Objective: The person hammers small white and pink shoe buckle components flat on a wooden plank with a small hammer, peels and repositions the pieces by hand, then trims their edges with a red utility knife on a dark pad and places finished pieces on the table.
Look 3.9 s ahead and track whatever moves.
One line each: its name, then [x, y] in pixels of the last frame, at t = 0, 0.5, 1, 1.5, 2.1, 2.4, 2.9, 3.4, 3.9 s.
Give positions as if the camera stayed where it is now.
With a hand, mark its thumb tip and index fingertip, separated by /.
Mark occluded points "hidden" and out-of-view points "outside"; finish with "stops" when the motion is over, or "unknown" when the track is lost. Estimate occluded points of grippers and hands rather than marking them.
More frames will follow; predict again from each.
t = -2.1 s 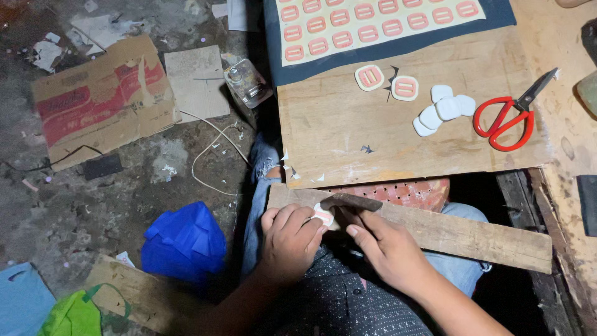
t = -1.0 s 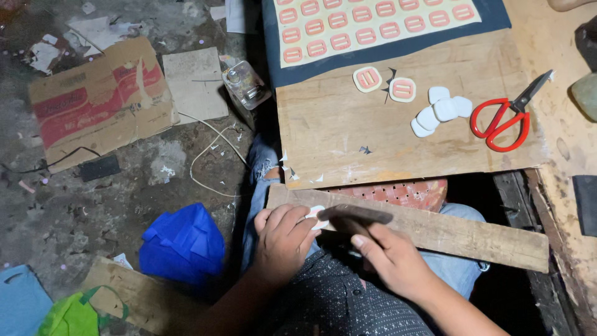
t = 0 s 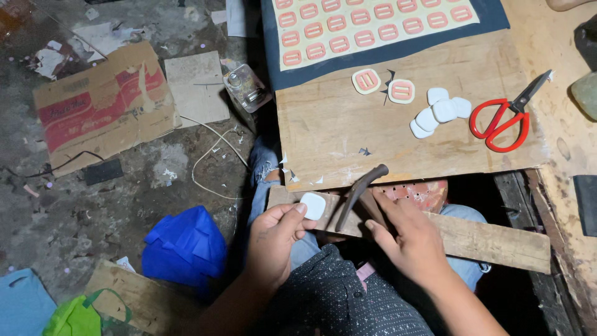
small hammer with wooden handle: [375, 211] [368, 209] [380, 219] [380, 219] [380, 219] [377, 213] [386, 189] [273, 134] [284, 155]
white and pink buckle piece: [312, 206] [327, 219] [433, 140] [431, 131] [429, 120] stops
white and pink buckle piece: [401, 91] [401, 91] [401, 91] [395, 91] [313, 213] [273, 202] [276, 198] stops
left hand: [301, 208]/[310, 210] [313, 229]/[315, 219] [312, 223]/[309, 206] [314, 225]/[312, 209] [312, 218]/[317, 199] [272, 201]/[272, 191] [274, 195]/[278, 188] [282, 188]/[282, 183] [278, 190]/[279, 185]
right hand: [372, 228]/[379, 194] [363, 224]/[372, 191] [436, 142]/[440, 131] [385, 95]/[395, 75] [317, 225]/[320, 193] [379, 242]/[392, 200] [397, 213]/[413, 177] [289, 173]/[306, 154] [296, 191]/[314, 175]

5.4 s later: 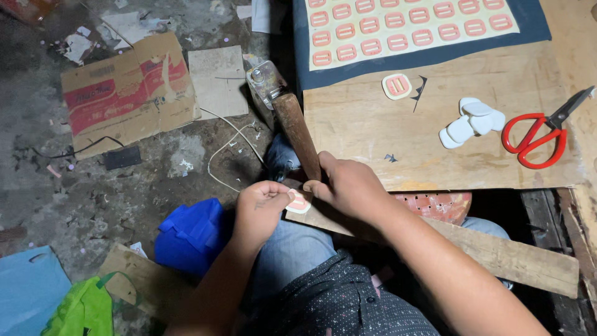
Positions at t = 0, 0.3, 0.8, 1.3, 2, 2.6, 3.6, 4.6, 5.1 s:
small hammer with wooden handle: [301, 145] [294, 150] [301, 148] [303, 153] [314, 154] [312, 147] [312, 161] stops
right hand: [307, 188]/[323, 169] [313, 187]/[322, 164] [313, 189]/[327, 169] [318, 192]/[328, 169] [318, 194]/[326, 170] [314, 191]/[315, 168] [315, 197]/[326, 177] stops

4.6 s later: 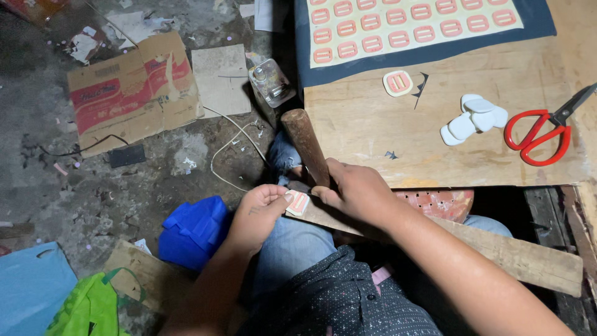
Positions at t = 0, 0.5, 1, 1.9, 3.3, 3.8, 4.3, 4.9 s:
small hammer with wooden handle: [311, 157] [310, 154] [305, 149] [319, 152] [307, 151] [316, 159] [297, 150] [302, 150]

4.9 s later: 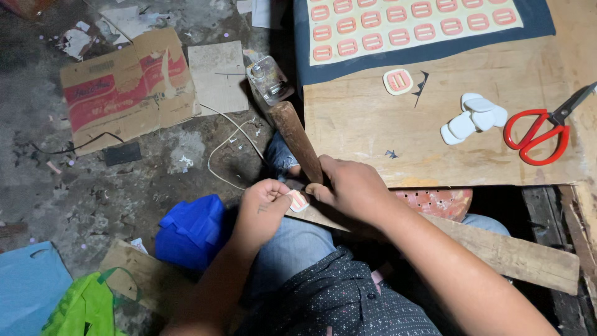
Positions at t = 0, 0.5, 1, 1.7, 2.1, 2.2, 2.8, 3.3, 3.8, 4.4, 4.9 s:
small hammer with wooden handle: [301, 149] [318, 159] [320, 162] [321, 175] [339, 163] [354, 160] [358, 162] [361, 164] stops
white and pink buckle piece: [297, 201] [296, 201] [298, 203] [297, 203] [297, 203] [292, 202] [299, 206] [305, 213] [310, 224] [310, 225] [287, 203]
left hand: [293, 195]/[293, 193] [286, 193]/[290, 192] [288, 198]/[290, 203] [287, 201]/[287, 201] [292, 201]/[291, 198] [290, 204]/[284, 204] [301, 205]/[301, 192] [310, 218]/[316, 199] [312, 229]/[319, 209] [316, 232]/[318, 219] [292, 201]/[290, 194]
right hand: [312, 191]/[317, 171] [318, 198]/[325, 174] [318, 200]/[329, 177] [317, 205]/[330, 185] [320, 199]/[341, 188] [325, 197]/[349, 190] [330, 193]/[356, 199] [323, 218]/[327, 208] [333, 213]/[335, 211] [325, 226]/[332, 214] [344, 170]/[389, 135]

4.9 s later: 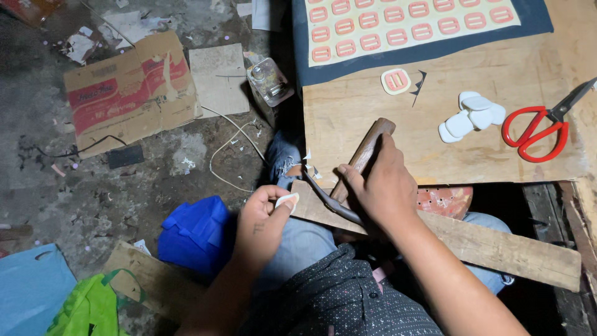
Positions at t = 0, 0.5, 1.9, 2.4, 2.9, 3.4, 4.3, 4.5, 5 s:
small hammer with wooden handle: [358, 166] [354, 157] [317, 153] [310, 154] [310, 168] [310, 168] [309, 158] [308, 166] [311, 167]
left hand: [292, 201]/[290, 194] [282, 200]/[281, 185] [290, 192]/[291, 189] [290, 193]/[293, 191] [284, 190]/[289, 193] [286, 191]/[290, 193] [292, 193]/[289, 189] [290, 191]/[290, 196] [285, 188]/[290, 194]
right hand: [343, 170]/[389, 134] [337, 164]/[372, 131] [317, 194]/[337, 178] [312, 196]/[329, 180] [311, 200]/[330, 187] [311, 201]/[331, 187] [315, 198]/[332, 181] [315, 201]/[332, 185] [314, 201]/[332, 187]

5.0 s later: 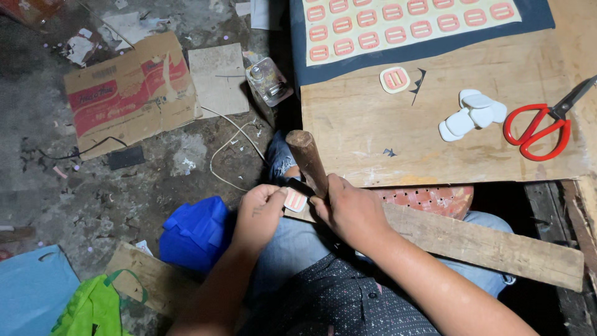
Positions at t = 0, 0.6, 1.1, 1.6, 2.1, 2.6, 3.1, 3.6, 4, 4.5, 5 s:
small hammer with wooden handle: [310, 168] [310, 172] [302, 189] [310, 166] [302, 144] [294, 144] [303, 153] [281, 154] [308, 153] [448, 235] [450, 256]
white and pink buckle piece: [295, 200] [294, 200] [296, 208] [293, 200] [297, 200] [296, 200] [298, 201] [299, 202] [302, 203] [306, 209] [352, 222]
left hand: [284, 188]/[289, 194] [283, 189]/[288, 196] [302, 196]/[296, 172] [291, 193]/[291, 190] [290, 196]/[291, 193] [290, 198]/[293, 192] [292, 197]/[293, 197] [296, 204]/[292, 197] [298, 204]/[287, 193] [301, 215]/[299, 207] [353, 221]/[355, 214]
right hand: [313, 201]/[331, 188] [314, 204]/[332, 191] [314, 207]/[329, 199] [312, 201]/[331, 188] [314, 191]/[325, 169] [307, 190]/[312, 166] [317, 194]/[326, 171] [309, 190]/[313, 170] [329, 194]/[330, 172] [435, 212]/[416, 202] [438, 262]/[440, 209]

